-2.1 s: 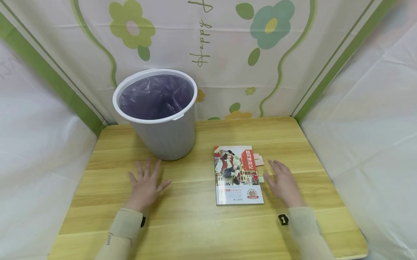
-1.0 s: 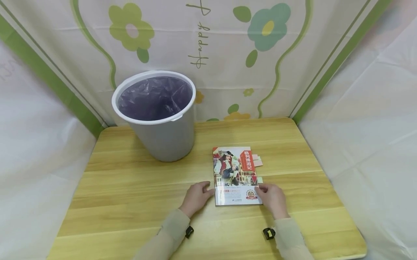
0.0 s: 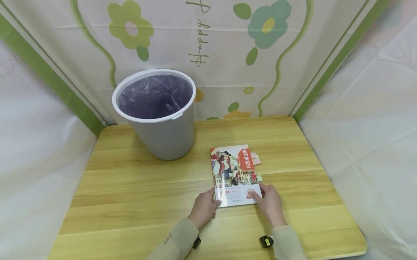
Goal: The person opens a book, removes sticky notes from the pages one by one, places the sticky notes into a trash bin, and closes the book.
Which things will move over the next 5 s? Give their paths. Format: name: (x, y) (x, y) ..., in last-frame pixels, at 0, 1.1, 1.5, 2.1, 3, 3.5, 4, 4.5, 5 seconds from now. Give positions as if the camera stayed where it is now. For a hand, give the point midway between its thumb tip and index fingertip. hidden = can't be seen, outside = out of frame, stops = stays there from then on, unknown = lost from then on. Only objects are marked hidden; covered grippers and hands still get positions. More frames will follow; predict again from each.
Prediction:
illustrated paperback book: (235, 176) (232, 177) (220, 178) (217, 182) stops
left hand: (219, 195) (195, 185) (177, 178) (182, 178) (178, 181) (174, 177) (174, 175) (187, 175) (210, 180)
right hand: (256, 189) (224, 190) (208, 201) (195, 211) (245, 190) stops

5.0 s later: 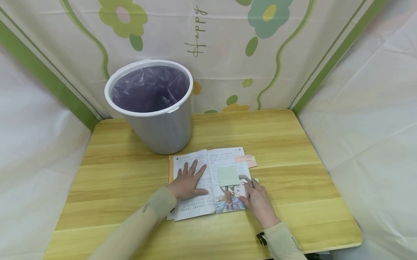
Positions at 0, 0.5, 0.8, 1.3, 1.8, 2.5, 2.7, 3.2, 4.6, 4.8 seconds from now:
right hand: (242, 193) (243, 193) (241, 187) (229, 189) (224, 187) (225, 184) (225, 184) (226, 180) (233, 172) (234, 171)

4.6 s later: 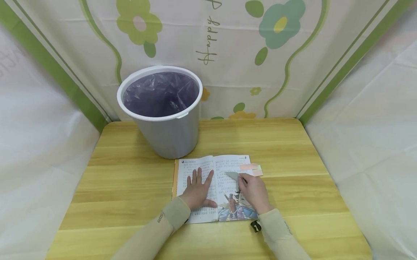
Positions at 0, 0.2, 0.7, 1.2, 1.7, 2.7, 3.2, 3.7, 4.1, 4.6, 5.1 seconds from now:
pale green square sticky note: (233, 176) (233, 175) (237, 173) (241, 171) (244, 171) (248, 126) (197, 83) (162, 90) (163, 110) hidden hidden
right hand: (239, 179) (240, 178) (244, 175) (248, 173) (251, 172) (255, 129) (206, 82) (171, 88) (170, 94) (175, 86) (211, 77)

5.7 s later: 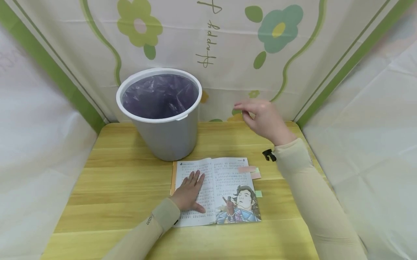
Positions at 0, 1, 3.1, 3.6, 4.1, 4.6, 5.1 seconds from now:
right hand: (238, 109) (250, 162) (249, 173) stops

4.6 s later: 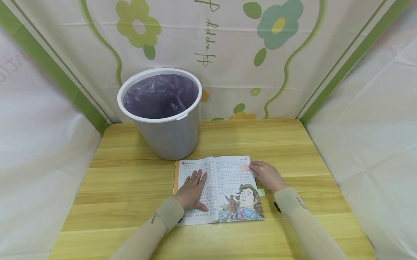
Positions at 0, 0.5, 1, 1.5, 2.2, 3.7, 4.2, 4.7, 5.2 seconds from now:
pink sticky note strip: (246, 168) (246, 168) (247, 168) (247, 167) (252, 165) (253, 154) (247, 145) (237, 129) (217, 105)
right hand: (251, 170) (252, 170) (252, 170) (253, 169) (260, 166) (260, 157) (256, 149) (247, 132) (228, 107)

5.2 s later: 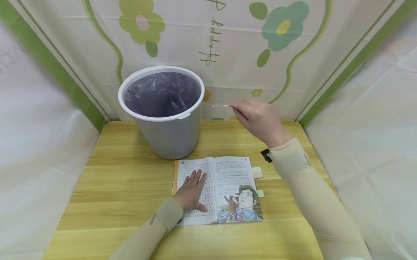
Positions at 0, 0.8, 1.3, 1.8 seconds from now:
pink sticky note strip: (221, 105) (170, 85) (157, 93) hidden
right hand: (232, 107) (181, 82) (168, 87) (167, 97)

